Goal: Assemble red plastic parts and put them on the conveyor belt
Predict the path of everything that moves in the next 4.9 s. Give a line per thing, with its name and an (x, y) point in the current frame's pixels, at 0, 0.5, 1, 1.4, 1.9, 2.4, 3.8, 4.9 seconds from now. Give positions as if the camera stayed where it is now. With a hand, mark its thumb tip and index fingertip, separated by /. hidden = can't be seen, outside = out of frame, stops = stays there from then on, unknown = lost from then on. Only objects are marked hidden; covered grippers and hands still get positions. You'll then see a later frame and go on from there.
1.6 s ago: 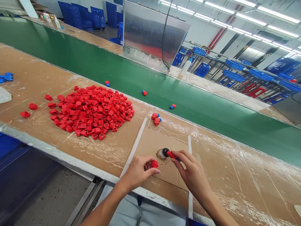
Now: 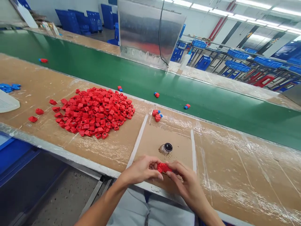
red and blue plastic part: (187, 106) (187, 106) (187, 106) (198, 106) (187, 142) (175, 148) (163, 163) hidden
red plastic cap: hidden hidden (130, 118) (134, 135) (154, 146) (160, 157) (159, 164) hidden
left hand: (163, 179)/(166, 168) (128, 114)/(128, 113) (130, 119)/(129, 118) (136, 135)/(135, 134) (157, 150)/(157, 147) (164, 162)/(163, 160) (160, 168)/(165, 170) (131, 112)/(128, 109)

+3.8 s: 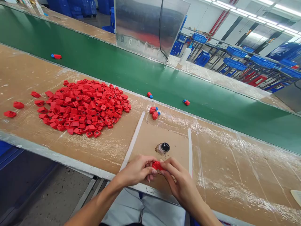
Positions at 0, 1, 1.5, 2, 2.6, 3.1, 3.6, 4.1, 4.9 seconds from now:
red and blue plastic part: (186, 102) (186, 102) (186, 102) (207, 108) (207, 148) (183, 149) (173, 150) (173, 157) (162, 166)
red plastic cap: hidden (126, 106) (127, 110) (124, 137) (134, 145) (153, 157) (155, 160) (157, 162) (156, 166)
left hand: (156, 170)/(161, 172) (126, 110)/(123, 106) (128, 111)/(125, 113) (130, 137)/(129, 133) (145, 143)/(140, 151) (158, 164)/(156, 160) (159, 167)/(159, 161) (161, 170)/(162, 165) (160, 172)/(161, 173)

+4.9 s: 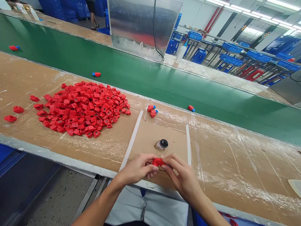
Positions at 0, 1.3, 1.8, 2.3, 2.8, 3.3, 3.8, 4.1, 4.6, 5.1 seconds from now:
red and blue plastic part: (191, 109) (191, 109) (206, 108) (206, 127) (203, 156) (185, 145) (169, 144) (169, 143) (171, 150) (163, 161)
red plastic cap: (128, 112) hidden (128, 117) (127, 131) (133, 143) (150, 150) (152, 154) (151, 156) (156, 160) (157, 162)
left hand: (159, 168)/(160, 169) (132, 110)/(128, 111) (130, 118)/(128, 117) (130, 131)/(125, 131) (140, 145)/(138, 142) (154, 155)/(151, 151) (155, 159)/(154, 156) (155, 162)/(154, 159) (158, 165)/(159, 161) (160, 167)/(161, 163)

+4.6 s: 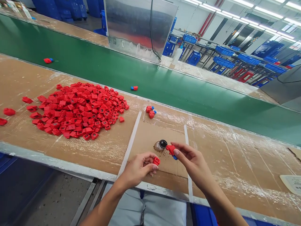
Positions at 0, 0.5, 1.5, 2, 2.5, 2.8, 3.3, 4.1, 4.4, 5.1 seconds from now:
red and blue plastic part: (172, 151) (164, 162) (165, 169) hidden hidden hidden hidden hidden hidden hidden
red and blue plastic part: (135, 88) (135, 88) (135, 88) (135, 88) (135, 88) (158, 86) (182, 100) (172, 156) (165, 155) (164, 162)
red plastic cap: (121, 119) (121, 119) (121, 119) (119, 118) (124, 121) (118, 128) (137, 142) (149, 160) (150, 160) (157, 162)
left hand: (159, 166)/(159, 162) (160, 168)/(162, 164) (159, 174)/(160, 165) (120, 117)/(116, 116) (126, 121)/(126, 121) (122, 129)/(120, 128) (141, 143)/(139, 142) (154, 166)/(152, 162) (154, 166)/(152, 163) (160, 167)/(160, 162)
right hand: (173, 150)/(170, 145) (167, 164)/(163, 158) (160, 167)/(156, 166) unknown

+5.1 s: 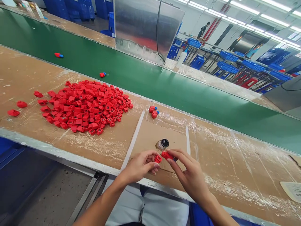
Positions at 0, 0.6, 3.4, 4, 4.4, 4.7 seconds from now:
red and blue plastic part: (167, 156) (161, 160) hidden hidden hidden hidden
red and blue plastic part: (103, 75) (103, 75) (152, 95) (213, 153) (190, 148) (175, 144)
red plastic cap: hidden hidden hidden (153, 147) (157, 153) (155, 154)
right hand: (170, 159)/(166, 153) (165, 163)/(159, 161) (150, 99)/(150, 96) (199, 152)/(194, 147) (184, 149)/(181, 142) (174, 146)/(171, 143)

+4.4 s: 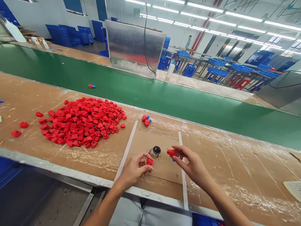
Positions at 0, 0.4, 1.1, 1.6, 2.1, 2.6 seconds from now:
red and blue plastic part: (172, 154) (153, 151) (147, 150) (143, 162) (145, 165) (145, 166)
red plastic cap: (150, 161) (148, 163) (149, 163) (150, 167) (151, 169) (150, 170)
left hand: (154, 166)/(151, 162) (152, 168)/(150, 162) (153, 168)/(151, 164) (153, 173)/(152, 167) (154, 175)/(154, 170) (152, 175)/(153, 174)
right hand: (175, 156)/(173, 149) (165, 154)/(163, 150) (163, 152)/(160, 150) (159, 167)/(156, 161) (159, 170)/(156, 166) (157, 172)/(153, 172)

